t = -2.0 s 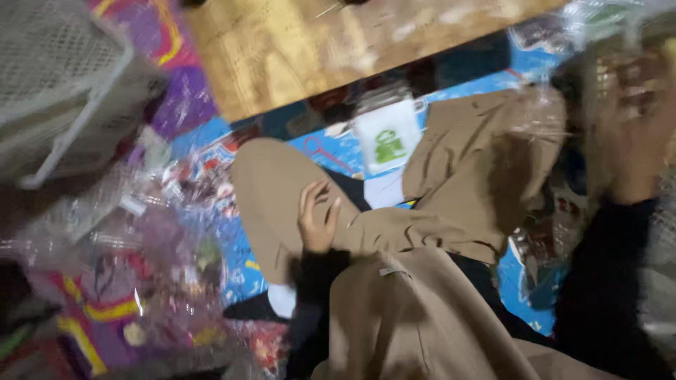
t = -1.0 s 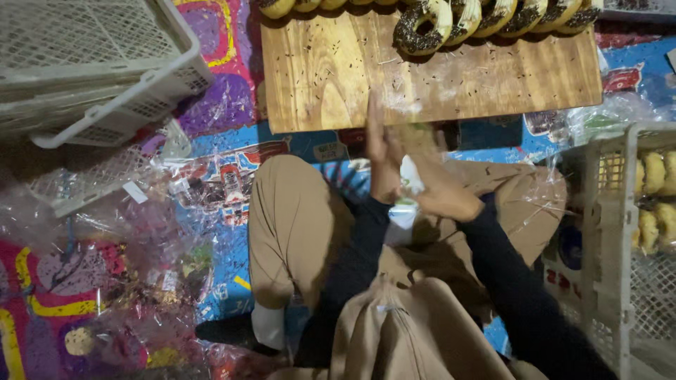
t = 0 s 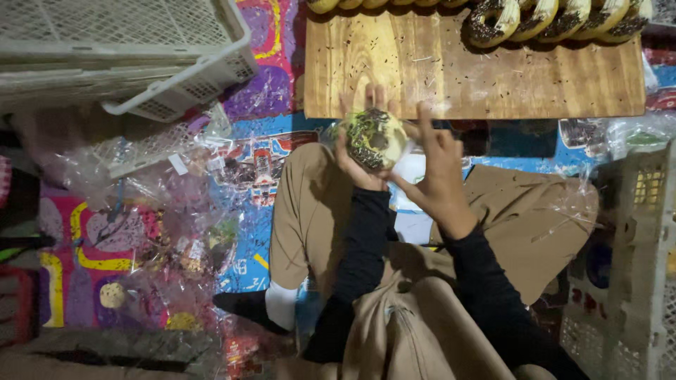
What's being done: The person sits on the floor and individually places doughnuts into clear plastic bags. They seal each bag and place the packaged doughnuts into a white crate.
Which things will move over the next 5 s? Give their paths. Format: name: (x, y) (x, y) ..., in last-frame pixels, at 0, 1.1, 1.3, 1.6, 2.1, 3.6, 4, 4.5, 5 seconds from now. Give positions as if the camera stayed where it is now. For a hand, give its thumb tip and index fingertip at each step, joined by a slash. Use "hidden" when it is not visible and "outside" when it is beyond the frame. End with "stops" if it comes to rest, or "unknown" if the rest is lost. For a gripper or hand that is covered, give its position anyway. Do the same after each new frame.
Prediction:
doughnut with chocolate sprinkles and cream: (375, 139) (466, 160) (450, 186) (433, 179) (429, 198) (360, 187) (387, 148) (381, 155) (381, 155)
doughnut with chocolate sprinkles and cream: (492, 21) (492, 21) (492, 21) (492, 21) (492, 21) (492, 21) (492, 21) (492, 21) (503, 5)
clear plastic bag with green logo: (368, 137) (461, 164) (448, 188) (433, 183) (426, 200) (359, 191) (387, 150) (381, 155) (381, 155)
clear plastic bag with green logo: hidden hidden hidden hidden hidden (438, 166) (429, 168) (461, 172) (353, 129)
left hand: (351, 137)/(362, 113) (448, 180)/(445, 166) (434, 201)/(439, 190) (426, 204)/(428, 193) (412, 212)/(408, 206) (341, 194)/(332, 196) (385, 156)/(377, 140) (460, 186)/(466, 180) (328, 130)/(338, 122)
right hand: (386, 174)/(427, 102) (456, 184)/(463, 176) (502, 130)/(505, 127) (459, 198)/(459, 192) (539, 129)/(542, 127) (378, 189)/(380, 196) (426, 167)/(429, 160) (457, 180)/(454, 167) (488, 62)/outside

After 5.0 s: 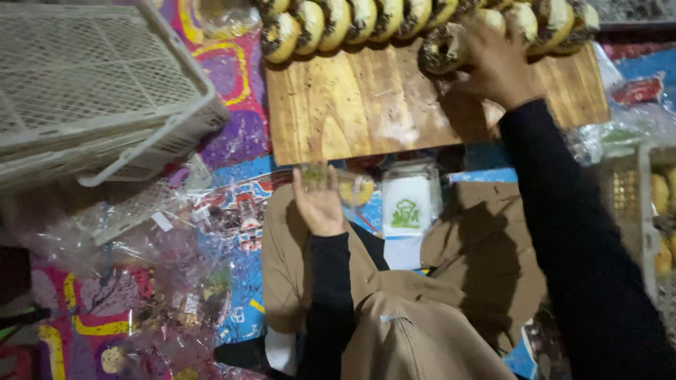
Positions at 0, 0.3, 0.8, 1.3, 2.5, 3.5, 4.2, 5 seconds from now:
doughnut with chocolate sprinkles and cream: (444, 49) (418, 85) (405, 93) (414, 121) (430, 233) (377, 254) (352, 204) (350, 205)
clear plastic bag with green logo: (317, 177) (317, 188) (322, 218) (325, 207) (411, 233) (377, 261) (350, 204) (350, 205)
clear plastic bag with green logo: (407, 205) (407, 205) (407, 205) (407, 205) (407, 205) (407, 205) (407, 205) (503, 183)
left hand: (298, 177)/(307, 168) (283, 185)/(311, 168) (290, 214)/(315, 196) (290, 205)/(312, 191) (405, 223)/(402, 201) (355, 218)/(352, 207) (332, 203)/(326, 204) (480, 222)/(470, 186)
right hand: (443, 97)/(448, 42) (442, 88)/(440, 52) (397, 127)/(435, 82) (394, 144)/(436, 109) (435, 246)/(432, 236) (463, 207)/(451, 159) (395, 204)/(400, 200) (461, 201)/(463, 187)

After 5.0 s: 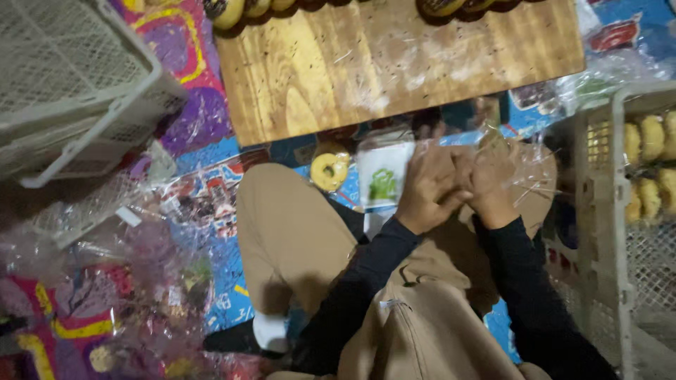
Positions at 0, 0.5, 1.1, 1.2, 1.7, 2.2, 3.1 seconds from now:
doughnut with chocolate sprinkles and cream: (440, 4) (397, 78) (334, 185) (332, 181) (381, 229) (360, 263) (311, 198)
clear plastic bag with green logo: (481, 148) (283, 165) (338, 157) (334, 158) (372, 191) (379, 196) (316, 193)
left hand: (457, 192)/(445, 154) (258, 164)/(267, 151) (303, 164)/(317, 129) (320, 163)/(336, 128) (361, 195)/(354, 175) (380, 232)/(370, 227) (300, 195)/(292, 200)

